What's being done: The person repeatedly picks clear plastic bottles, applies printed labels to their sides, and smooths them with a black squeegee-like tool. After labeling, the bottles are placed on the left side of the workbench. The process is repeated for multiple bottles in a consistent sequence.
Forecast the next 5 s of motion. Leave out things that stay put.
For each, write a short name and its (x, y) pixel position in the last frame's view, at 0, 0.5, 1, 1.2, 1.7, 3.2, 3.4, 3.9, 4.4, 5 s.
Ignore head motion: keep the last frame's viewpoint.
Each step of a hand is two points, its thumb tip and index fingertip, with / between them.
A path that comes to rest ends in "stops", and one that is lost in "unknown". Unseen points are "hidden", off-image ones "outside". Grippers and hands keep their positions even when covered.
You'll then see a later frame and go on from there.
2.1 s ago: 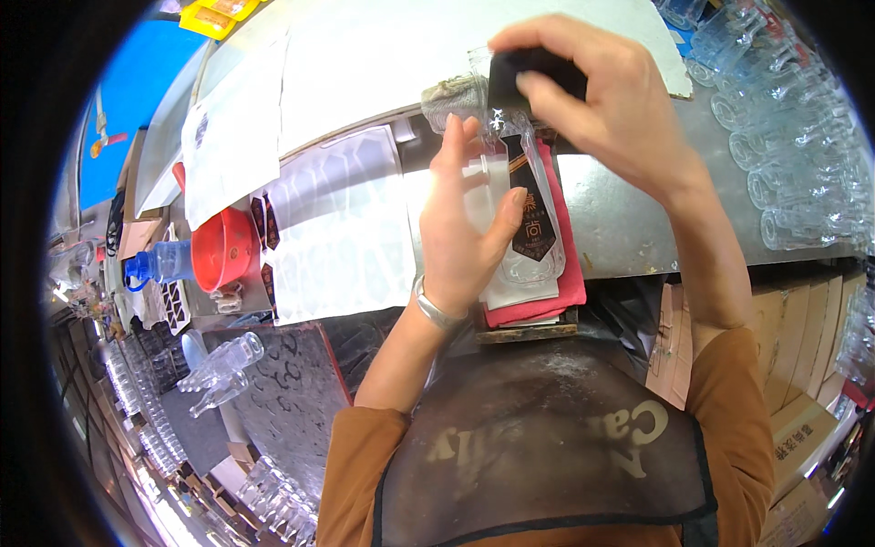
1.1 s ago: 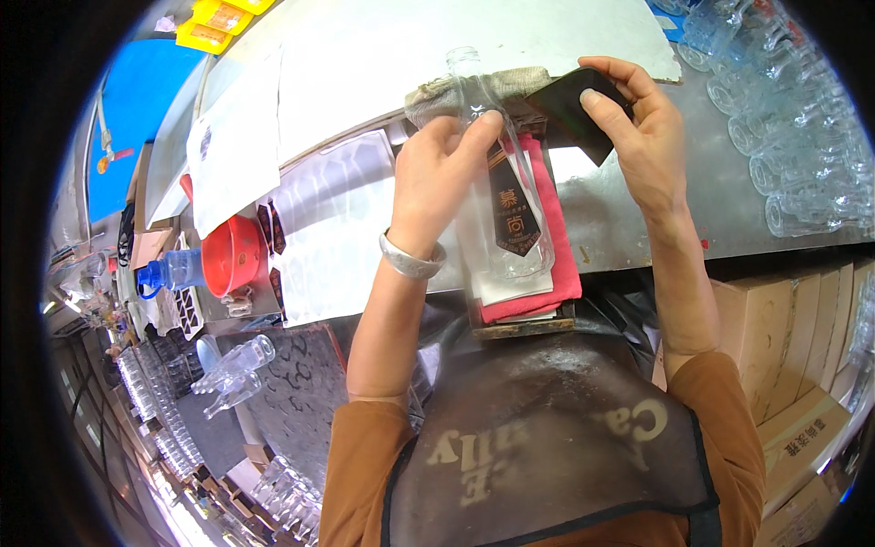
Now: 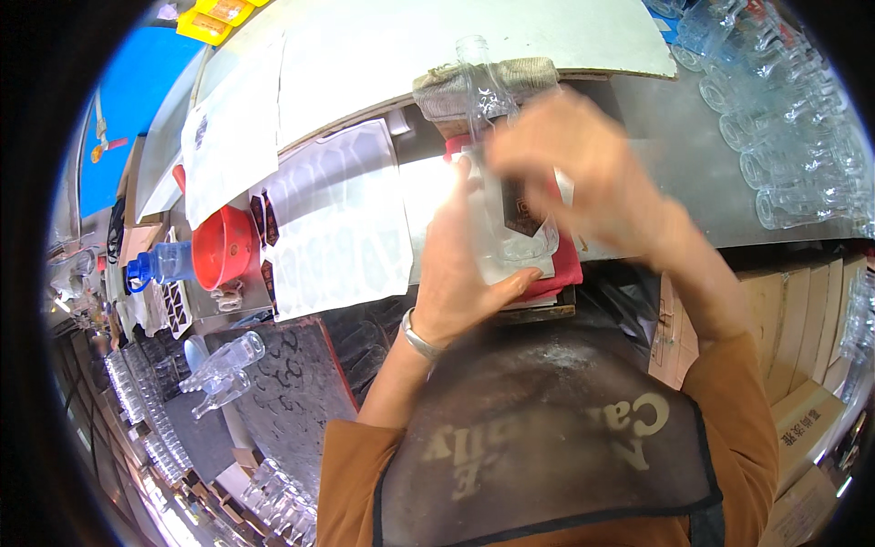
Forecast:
clear bottle with black tie-shaped label: (509, 171) (502, 170) (509, 176) (505, 172) (515, 164) (510, 164) (511, 170) (511, 157) (508, 150) (508, 150)
black squeegee: (526, 178) (589, 287) (536, 179) (502, 176) (512, 83) hidden (545, 136) (595, 255) (630, 246) (611, 225)
transparent barcode label: (200, 133) (200, 133) (200, 133) (200, 133) (200, 133) (200, 133) (200, 133) (200, 133) (200, 133) (218, 132)
left hand: (533, 271)/(463, 165) (529, 264)/(463, 164) (538, 262)/(458, 167) (539, 261)/(464, 171) (485, 199)/(438, 141) (481, 254)/(423, 157) (525, 266)/(467, 163) (544, 251)/(471, 150) (283, 144)/(228, 134) (256, 135)/(230, 132)
right hand: (528, 174)/(505, 164) (589, 264)/(565, 260) (554, 203)/(530, 184) (526, 169)/(507, 146) (521, 68)/(515, 43) (541, 253)/(515, 247) (547, 175)/(526, 154) (573, 187)/(547, 199) (607, 177)/(604, 163) (598, 162)/(597, 150)

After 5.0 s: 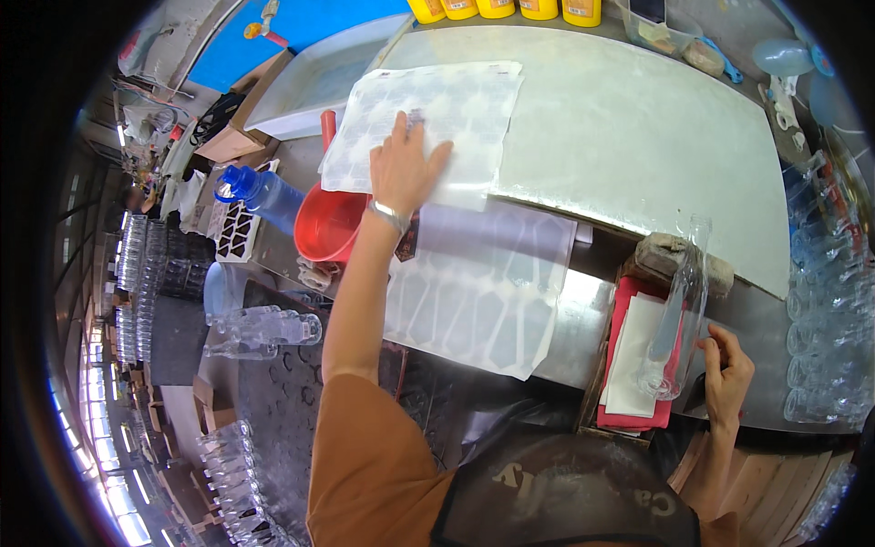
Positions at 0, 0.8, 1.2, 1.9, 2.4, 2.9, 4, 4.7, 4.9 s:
clear bottle with black tie-shaped label: (678, 317) (677, 317) (678, 318) (685, 328) (683, 328) (691, 339) (688, 339) (684, 323) (682, 325)
black squeegee: (697, 390) (672, 400) (669, 398) (680, 397) (676, 387) (701, 345) (709, 270) (703, 318) (701, 329)
transparent barcode label: (414, 119) (602, 260) (686, 347) (672, 344) (671, 338) (678, 345) (683, 342) (670, 331) (664, 338)
left hand: (447, 149)/(417, 125) (577, 270)/(581, 239) (654, 408)/(677, 381) (649, 346)/(671, 308) (652, 346)/(672, 306) (655, 350)/(675, 309) (643, 384)/(636, 306) (615, 377)/(613, 303) (614, 386)/(618, 311)
right hand: (710, 341)/(712, 331) (655, 392)/(681, 357) (652, 388)/(676, 357) (686, 344)/(684, 320) (681, 327)/(675, 306) (716, 336)/(711, 315) (698, 297)/(699, 275) (682, 345)/(681, 337) (695, 350)/(702, 336)

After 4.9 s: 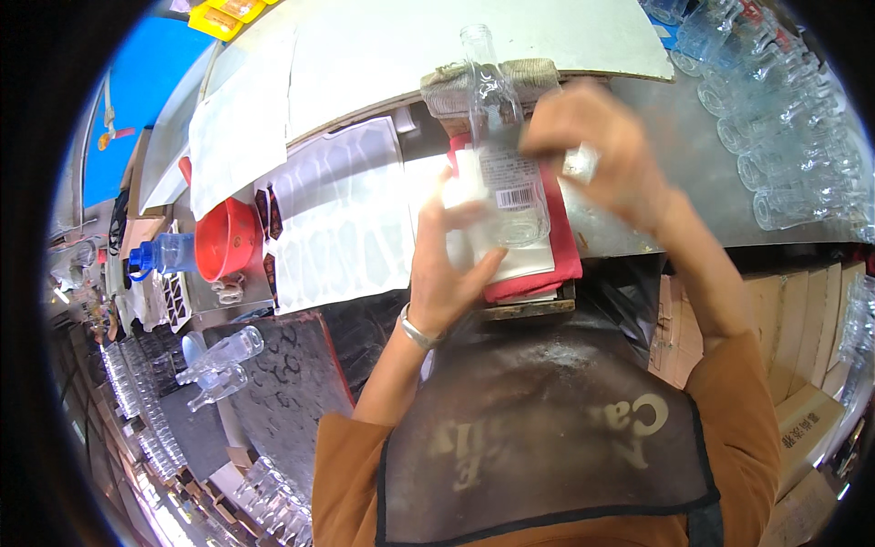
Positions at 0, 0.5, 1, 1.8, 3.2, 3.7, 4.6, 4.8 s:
clear bottle with black tie-shaped label: (502, 148) (490, 154) (503, 155) (241, 391) hidden (226, 386) stops
black squeegee: (536, 142) (556, 252) (523, 142) (483, 113) (804, 225) (698, 171) (573, 250) (562, 247)
transparent barcode label: (509, 175) (490, 178) (504, 188) hidden hidden hidden hidden hidden
clear unlabeled bottle: (798, 206) (798, 206) (798, 206) hidden (807, 213) (622, 145) (506, 157) (501, 157)
left hand: (496, 254)/(436, 173) (491, 58)/(459, 28) (492, 58)/(455, 28) (202, 391)/(198, 397) (413, 150)/(405, 108) (575, 233)/(550, 114) (509, 219)/(475, 164) (495, 221)/(479, 173)
right hand: (551, 171)/(536, 148) (571, 239)/(556, 224) (562, 168)/(548, 136) (496, 108)/(483, 82) (830, 195)/(836, 192) (670, 60)/(640, 15) (532, 206)/(532, 160) (538, 207)/(536, 161)

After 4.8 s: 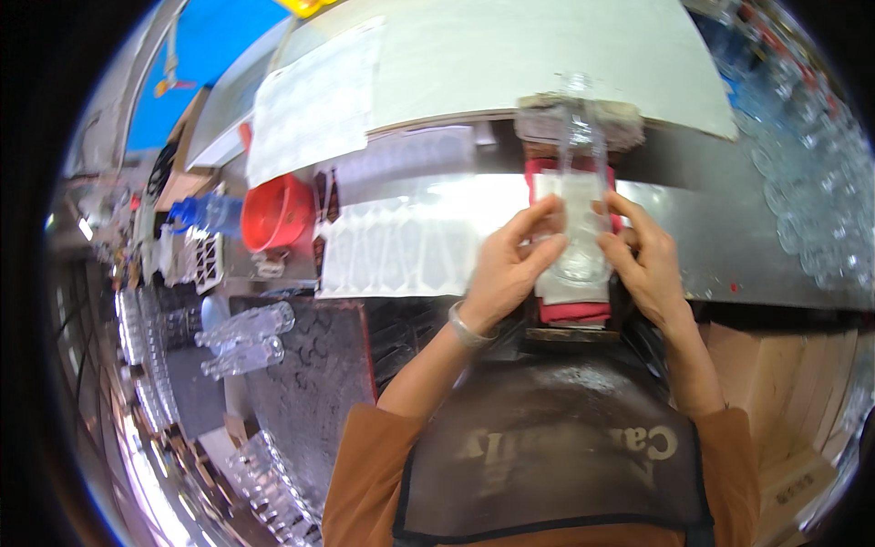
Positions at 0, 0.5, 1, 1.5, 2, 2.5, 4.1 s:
black squeegee: (618, 280) (661, 285) (670, 273) (490, 190) hidden hidden (404, 159)
left hand: (564, 247)/(554, 199) (350, 141)/(341, 137) (360, 132)/(350, 135) (349, 134)/(347, 135) (354, 134)/(354, 133) (287, 120)/(294, 108) (242, 153)/(247, 149)
right hand: (603, 240)/(606, 197) (658, 220)/(651, 201) (671, 209)/(662, 193) (433, 133)/(400, 109) (411, 126)/(390, 113) (422, 124)/(394, 110) (352, 143)/(353, 135)

